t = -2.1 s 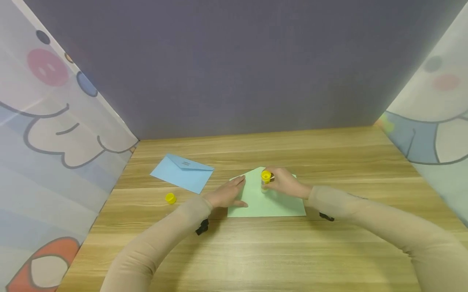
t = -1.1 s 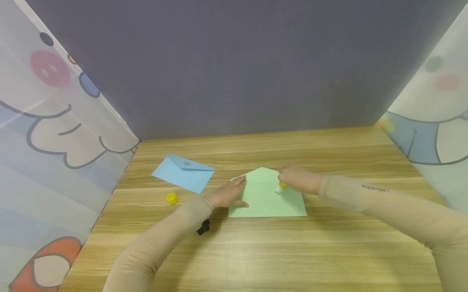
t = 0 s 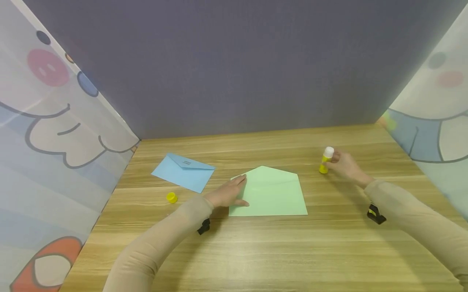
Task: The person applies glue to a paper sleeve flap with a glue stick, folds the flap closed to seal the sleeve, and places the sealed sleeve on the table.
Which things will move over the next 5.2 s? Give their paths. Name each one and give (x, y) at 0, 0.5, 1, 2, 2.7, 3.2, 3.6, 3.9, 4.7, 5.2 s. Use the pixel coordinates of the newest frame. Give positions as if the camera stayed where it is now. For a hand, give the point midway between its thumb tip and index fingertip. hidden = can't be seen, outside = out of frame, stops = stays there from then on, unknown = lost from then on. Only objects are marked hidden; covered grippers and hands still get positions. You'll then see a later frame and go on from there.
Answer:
right hand: (331, 157) (334, 157) (337, 155) (292, 180) (290, 189) (291, 193) (292, 195) (293, 196) (291, 196) (271, 194)

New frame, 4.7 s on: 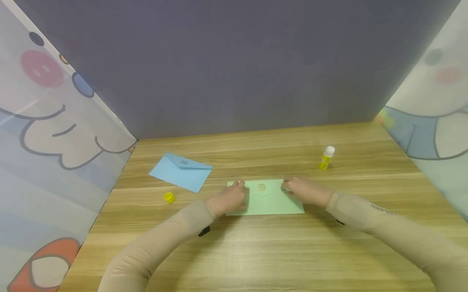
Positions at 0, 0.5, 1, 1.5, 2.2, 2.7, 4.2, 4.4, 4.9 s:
right hand: (287, 195) (267, 193) (263, 193) (275, 192) (270, 197) (260, 198) (258, 198) (258, 198) (270, 198)

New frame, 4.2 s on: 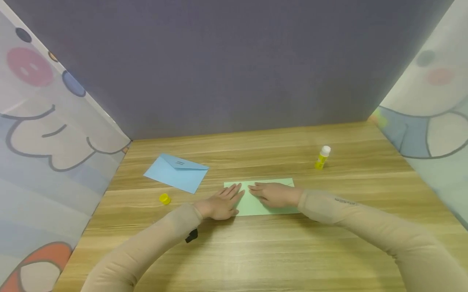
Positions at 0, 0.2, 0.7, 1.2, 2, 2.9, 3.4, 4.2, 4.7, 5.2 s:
right hand: (255, 198) (256, 198) (267, 198) (259, 198) (271, 201) (254, 200) (268, 202) (254, 202) (266, 202) (272, 203)

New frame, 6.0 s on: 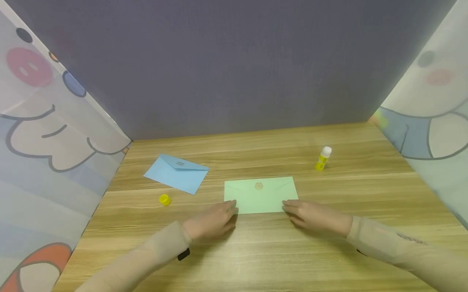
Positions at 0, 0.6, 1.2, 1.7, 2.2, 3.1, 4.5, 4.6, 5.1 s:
light green envelope: (260, 195) (260, 172) (259, 158) (259, 153) stops
light blue envelope: (176, 174) (176, 174) (176, 174) (176, 174) (176, 174) (176, 174) (199, 178) (203, 180) (228, 188)
left hand: (235, 222) (238, 193) (241, 178) (241, 169) (241, 165) (224, 174) (220, 196) (225, 198) (251, 208)
right hand: (290, 217) (282, 190) (278, 171) (277, 164) unknown

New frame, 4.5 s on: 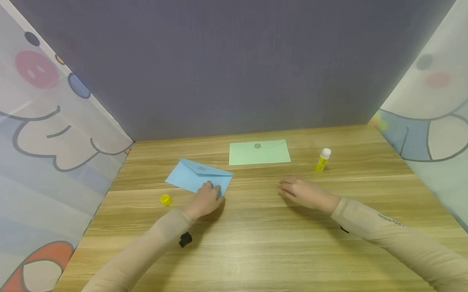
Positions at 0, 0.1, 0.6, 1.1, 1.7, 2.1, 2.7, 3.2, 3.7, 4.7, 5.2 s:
light blue envelope: (199, 178) (203, 180) (228, 188) (243, 193) (244, 192) (250, 194) (263, 194) (263, 199) stops
left hand: (219, 196) (225, 199) (251, 208) (262, 209) (219, 189) (223, 197) (234, 207) (235, 212) (237, 213) (238, 201) (238, 200)
right hand: (281, 193) (281, 193) (280, 195) (281, 200) (271, 213) (278, 212) (290, 205) (291, 210) (290, 207) (288, 197) (288, 196)

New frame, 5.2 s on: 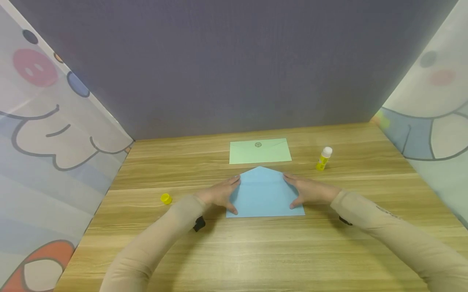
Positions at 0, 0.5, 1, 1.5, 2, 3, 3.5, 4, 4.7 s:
yellow glue stick: (325, 159) (325, 159) (325, 159) (325, 159) (324, 160) (320, 159) (310, 158) (298, 161) (281, 165)
right hand: (289, 195) (288, 196) (308, 175) (337, 154) (330, 156) (325, 156) (313, 155) (300, 163) (280, 164)

